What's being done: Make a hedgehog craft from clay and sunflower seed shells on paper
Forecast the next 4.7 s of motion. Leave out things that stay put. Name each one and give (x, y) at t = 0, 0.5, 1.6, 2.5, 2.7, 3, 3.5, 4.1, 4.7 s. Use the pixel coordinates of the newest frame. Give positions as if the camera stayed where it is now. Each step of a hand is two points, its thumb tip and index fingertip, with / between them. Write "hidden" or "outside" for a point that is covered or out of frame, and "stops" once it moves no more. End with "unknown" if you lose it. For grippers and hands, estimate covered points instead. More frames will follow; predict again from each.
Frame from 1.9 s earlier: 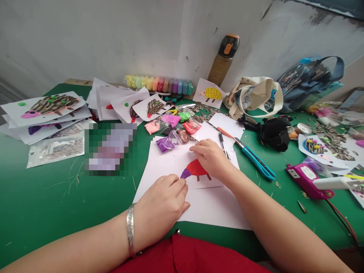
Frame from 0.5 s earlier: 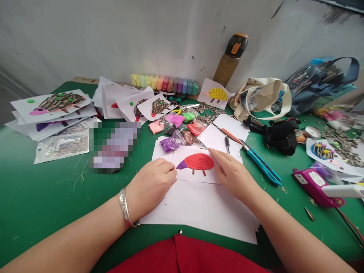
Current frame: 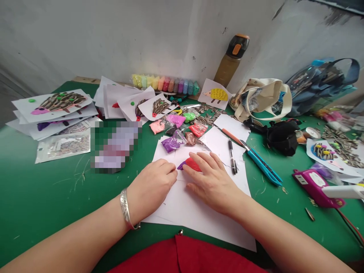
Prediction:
right hand: (189, 182)/(184, 168) (186, 181)/(183, 168) (188, 173)/(184, 164) (186, 179)/(182, 168) (187, 179)/(182, 169) (189, 177)/(186, 170) (188, 179)/(183, 170) (190, 176)/(186, 167) (189, 175)/(184, 165)

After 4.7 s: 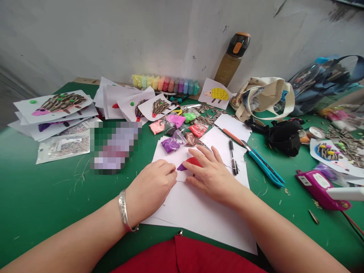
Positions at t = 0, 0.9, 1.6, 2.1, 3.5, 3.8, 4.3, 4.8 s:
small clear bag of black clay: (171, 130) (171, 130) (171, 129) hidden (184, 156) (189, 159) (187, 156) (188, 156)
left hand: (173, 180)/(173, 183) (177, 180)/(174, 183) (169, 131)/(166, 138) (180, 127)/(170, 132) (188, 153)/(188, 144) (194, 160)/(194, 147) (195, 157)/(195, 152) (196, 156)/(194, 150)
right hand: (189, 176)/(184, 166) (191, 180)/(187, 173) (202, 163)/(198, 171) (199, 164)/(196, 172) (199, 154)/(196, 163) (202, 155)/(202, 160) (202, 158)/(207, 156) (200, 156)/(200, 159)

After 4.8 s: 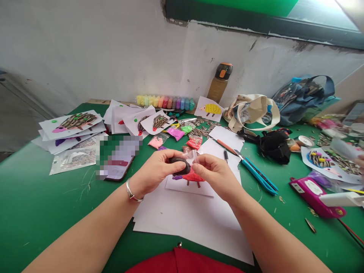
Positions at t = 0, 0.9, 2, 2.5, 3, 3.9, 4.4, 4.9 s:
left hand: (189, 164)/(189, 159) (194, 167)/(193, 167) (194, 168)/(193, 165) (194, 171)/(195, 168) (192, 166)/(191, 167) (193, 166)/(192, 167) (193, 169)/(193, 170) (194, 169)/(194, 170)
right hand: (193, 165)/(194, 168) (195, 163)/(199, 174) (192, 172)/(191, 166) (195, 166)/(199, 165) (198, 165)/(192, 166) (195, 171)/(187, 169) (195, 175)/(187, 175) (195, 174)/(189, 178)

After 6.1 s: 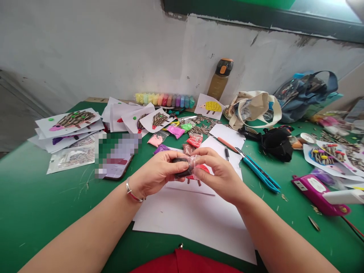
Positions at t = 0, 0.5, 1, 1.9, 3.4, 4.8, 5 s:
small clear bag of black clay: (184, 166) (186, 168) (184, 164) (184, 160) (184, 161) (178, 152) (175, 151)
left hand: (194, 164)/(194, 166) (196, 168)/(196, 168) (193, 161)/(191, 163) (191, 158)/(190, 159) (191, 159)/(190, 160) (182, 150)/(180, 150) (179, 149)/(177, 148)
right hand: (195, 171)/(191, 170) (197, 174)/(196, 177) (196, 167)/(193, 165) (197, 162)/(194, 162) (198, 161)/(197, 166) (200, 156)/(201, 161) (196, 161)/(194, 157)

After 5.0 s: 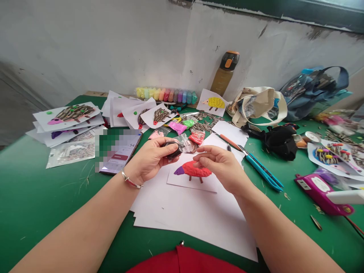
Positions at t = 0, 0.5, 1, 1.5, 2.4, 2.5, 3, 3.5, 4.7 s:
small clear bag of black clay: (177, 147) (176, 146) (176, 146) (176, 147) (176, 147) (176, 148) (176, 148) (185, 155) (175, 141)
left hand: (182, 145)/(179, 144) (178, 144)/(175, 142) (176, 144)/(174, 143) (177, 145)/(174, 144) (176, 145)/(175, 144) (176, 146)/(175, 143) (176, 141)/(176, 146) (188, 151)/(189, 152) (177, 150)/(184, 149)
right hand: (198, 158)/(196, 153) (188, 168)/(182, 174) (181, 170)/(178, 174) (187, 169)/(179, 171) (185, 174)/(178, 175) (186, 173)/(178, 174) (189, 170)/(181, 172) (193, 154)/(192, 157) (213, 170)/(195, 174)

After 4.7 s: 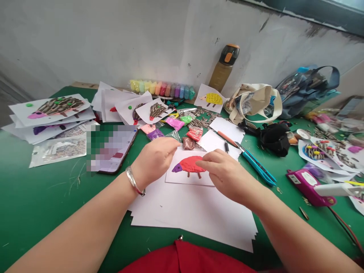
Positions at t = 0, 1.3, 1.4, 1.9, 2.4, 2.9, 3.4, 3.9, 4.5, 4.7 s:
left hand: (175, 147)/(183, 147) (176, 163)/(182, 167) (176, 163)/(182, 168) (176, 163)/(182, 169) (176, 163)/(182, 169) (176, 162)/(182, 169) (176, 163)/(183, 168) (175, 163)/(182, 169) stops
right hand: (212, 168)/(194, 171) (218, 180)/(201, 182) (217, 182)/(200, 184) (217, 183)/(200, 185) (214, 182)/(200, 184) (214, 180)/(202, 182) (214, 180)/(201, 181) (211, 180)/(194, 177) (206, 179)/(190, 176) (208, 178)/(191, 175)

